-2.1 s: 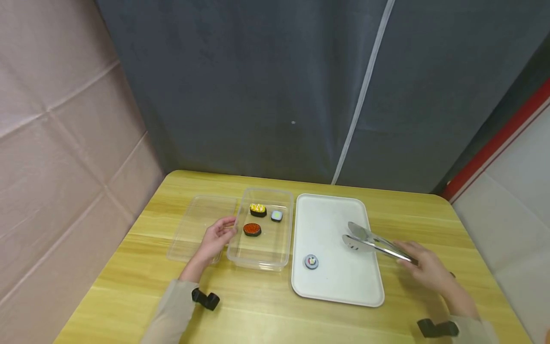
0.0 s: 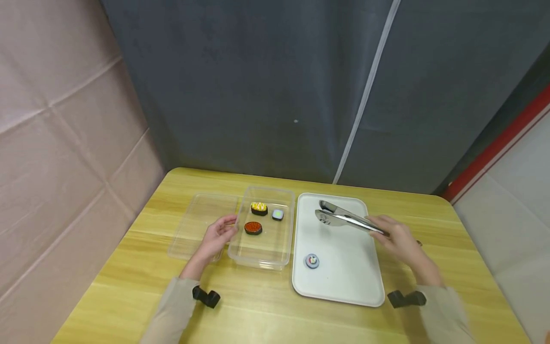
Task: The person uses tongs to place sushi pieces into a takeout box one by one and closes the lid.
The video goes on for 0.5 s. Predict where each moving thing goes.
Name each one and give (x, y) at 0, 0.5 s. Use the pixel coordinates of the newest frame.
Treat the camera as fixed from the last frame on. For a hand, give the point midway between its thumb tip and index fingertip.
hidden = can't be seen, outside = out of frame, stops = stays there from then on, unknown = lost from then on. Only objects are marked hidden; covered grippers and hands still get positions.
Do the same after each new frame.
metal tongs: (361, 222) (335, 213)
right hand: (370, 228) (341, 217)

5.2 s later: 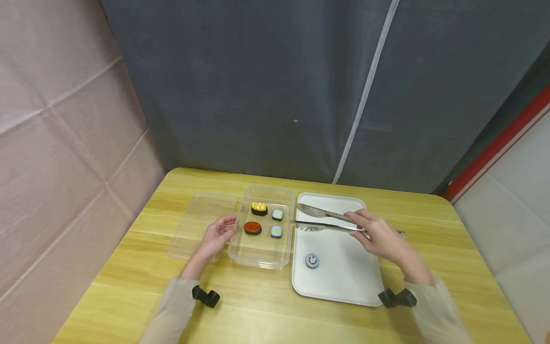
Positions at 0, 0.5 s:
metal tongs: (342, 222) (350, 242)
right hand: (350, 226) (355, 244)

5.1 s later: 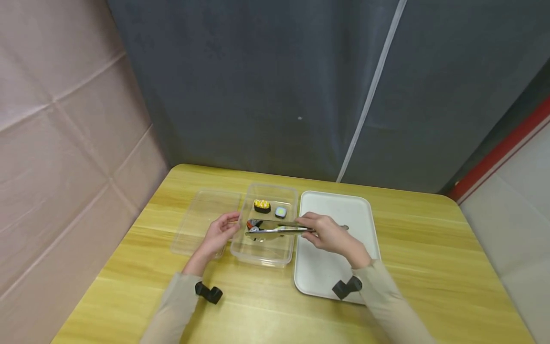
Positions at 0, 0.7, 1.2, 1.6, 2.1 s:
metal tongs: (290, 227) (284, 233) (282, 235) (283, 233) (298, 225)
round sushi roll with colorful center: (254, 229) (252, 241) (254, 245) stops
right hand: (298, 230) (289, 235) (289, 237) (290, 234) (304, 228)

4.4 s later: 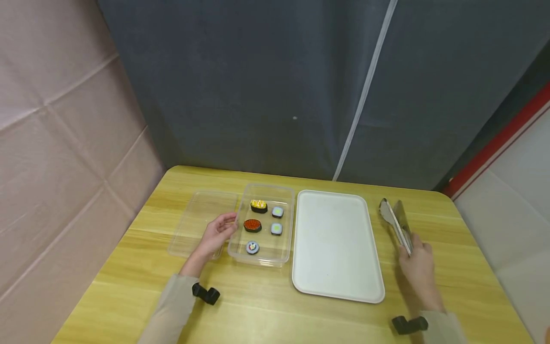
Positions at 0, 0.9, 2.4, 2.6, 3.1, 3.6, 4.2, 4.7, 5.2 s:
metal tongs: (400, 233) (398, 238) (398, 247) stops
clear plastic box lid: (204, 225) (204, 225) (204, 225) (204, 225) (204, 225) (204, 225) (204, 225) (203, 224) (193, 228)
left hand: (235, 222) (235, 222) (193, 221) (185, 222) (167, 224) (165, 219) (173, 217) (173, 220) (162, 225)
right hand: (412, 242) (405, 247) (325, 217) (303, 216) (252, 220) (205, 245) (204, 249) (208, 244) (212, 244)

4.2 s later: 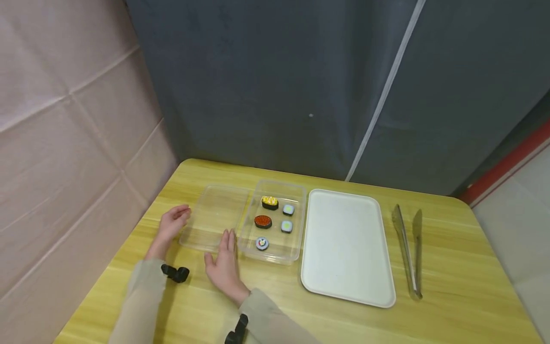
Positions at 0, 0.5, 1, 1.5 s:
clear plastic box lid: (215, 218) (214, 218) (204, 221) (190, 219)
left hand: (185, 209) (185, 212) (174, 217) (157, 211)

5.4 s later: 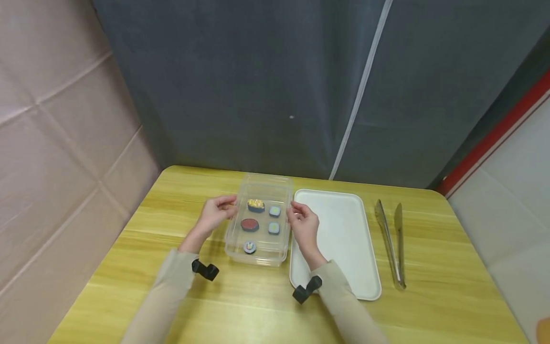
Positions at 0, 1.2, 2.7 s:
left hand: (234, 204) (236, 213) (233, 223)

